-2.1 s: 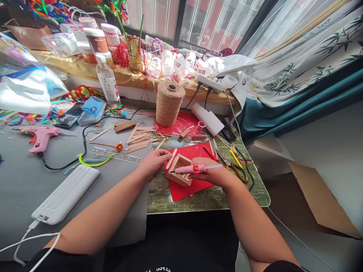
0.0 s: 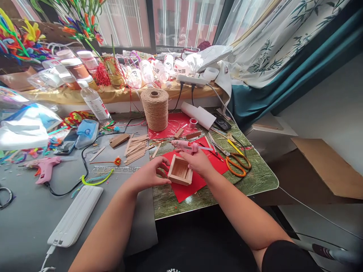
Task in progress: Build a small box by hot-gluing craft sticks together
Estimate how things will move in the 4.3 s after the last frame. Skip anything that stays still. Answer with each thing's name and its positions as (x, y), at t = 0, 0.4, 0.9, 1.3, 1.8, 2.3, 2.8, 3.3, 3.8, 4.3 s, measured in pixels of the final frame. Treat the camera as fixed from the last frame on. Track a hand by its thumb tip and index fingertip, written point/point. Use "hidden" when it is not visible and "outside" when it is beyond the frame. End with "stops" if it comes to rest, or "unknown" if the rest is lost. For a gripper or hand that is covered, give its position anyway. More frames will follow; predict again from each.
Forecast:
pale pink glue gun with red label: (187, 147) (185, 147) (185, 147) (185, 147) (184, 147) (183, 148) (184, 147) (214, 149) (221, 167) (217, 170)
wooden craft stick: hidden hidden hidden hidden hidden hidden hidden hidden (145, 148) (154, 158)
left hand: (170, 181)/(169, 167) (170, 178)/(169, 169) (170, 179)/(169, 169) (170, 178)/(170, 169) (170, 177)/(174, 166) (170, 177)/(174, 166) (170, 178)/(173, 166) (146, 155)/(146, 156) (141, 157)/(141, 157) (158, 155)/(155, 153)

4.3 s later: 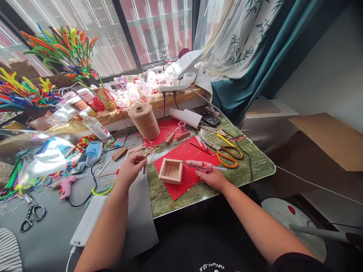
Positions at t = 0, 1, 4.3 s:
pale pink glue gun with red label: (200, 165) (202, 166) (201, 175)
wooden craft stick: (145, 164) (179, 162) (180, 171)
left hand: (147, 160)/(146, 159) (178, 165)/(174, 168) (177, 168)/(174, 169)
right hand: (195, 172)/(190, 166) (197, 171)/(190, 165) (198, 182)/(196, 180)

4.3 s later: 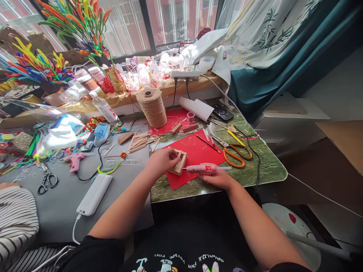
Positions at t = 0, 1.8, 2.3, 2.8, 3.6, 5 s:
pale pink glue gun with red label: (204, 169) (195, 144) stops
left hand: (179, 159)/(176, 159) (178, 175)/(183, 166) stops
right hand: (200, 176)/(198, 174) (186, 149)/(188, 150) (187, 150)/(188, 150) (187, 150)/(188, 150) (189, 149)/(190, 149) (188, 152)/(187, 150)

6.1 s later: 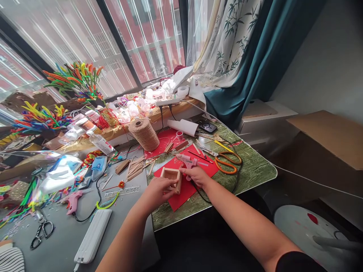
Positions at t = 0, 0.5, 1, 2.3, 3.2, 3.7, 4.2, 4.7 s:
small wooden craft-stick box: (172, 180) (172, 179) (172, 178) (160, 176) stops
pale pink glue gun with red label: (188, 161) (188, 160) (187, 161) (195, 161) (197, 164) stops
left hand: (175, 192)/(179, 182) (175, 192)/(179, 182) (178, 191)/(180, 182) (160, 183)/(148, 170) (141, 187)/(145, 192) (162, 194)/(164, 205) (176, 200)/(172, 213) (176, 201)/(175, 212)
right hand: (180, 169)/(181, 167) (179, 168)/(182, 167) (179, 167)/(182, 168) (192, 167)/(191, 161) (202, 193)/(198, 190) (173, 205)/(172, 198) (176, 200)/(180, 208) (181, 191)/(183, 198)

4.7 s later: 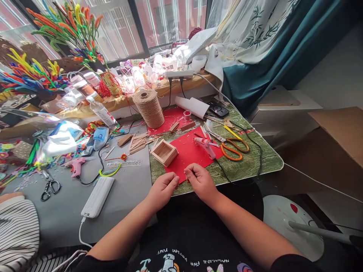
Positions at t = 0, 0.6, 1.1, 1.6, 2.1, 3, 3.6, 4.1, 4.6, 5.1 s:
small wooden craft-stick box: (164, 153) (164, 153) (167, 154) (166, 152) (171, 155) (169, 155) (153, 146) (170, 154) (170, 153) (185, 147)
left hand: (179, 177)/(177, 187) (141, 159)/(139, 157) (169, 166)/(153, 149) (165, 164)/(154, 151) (168, 169)/(161, 163) (167, 167)/(161, 162) (160, 159)/(140, 147) (170, 167)/(161, 157) (169, 167)/(163, 156) (167, 163)/(164, 156)
right hand: (186, 169)/(187, 176) (217, 166)/(214, 170) (174, 172)/(175, 164) (199, 162)/(193, 160) (173, 171)/(166, 163) (172, 165)/(172, 169) (280, 224)/(273, 225) (176, 164)/(173, 165) (180, 163)/(178, 165) (178, 165)/(179, 169)

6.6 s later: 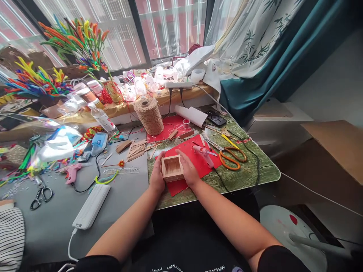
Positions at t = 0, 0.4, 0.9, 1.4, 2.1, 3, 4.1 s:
red pencil: (201, 147) (201, 147) (201, 147) (202, 148) hidden (178, 162) (179, 160)
left hand: (160, 161)/(164, 153) (164, 161)/(167, 154) (165, 166)/(163, 153) (177, 180)/(163, 154) (175, 182)/(163, 154) (174, 182)/(162, 155) (172, 177)/(167, 155)
right hand: (182, 157)/(177, 151) (179, 159)/(176, 152) (186, 176)/(186, 161) (212, 153)/(210, 154) unknown

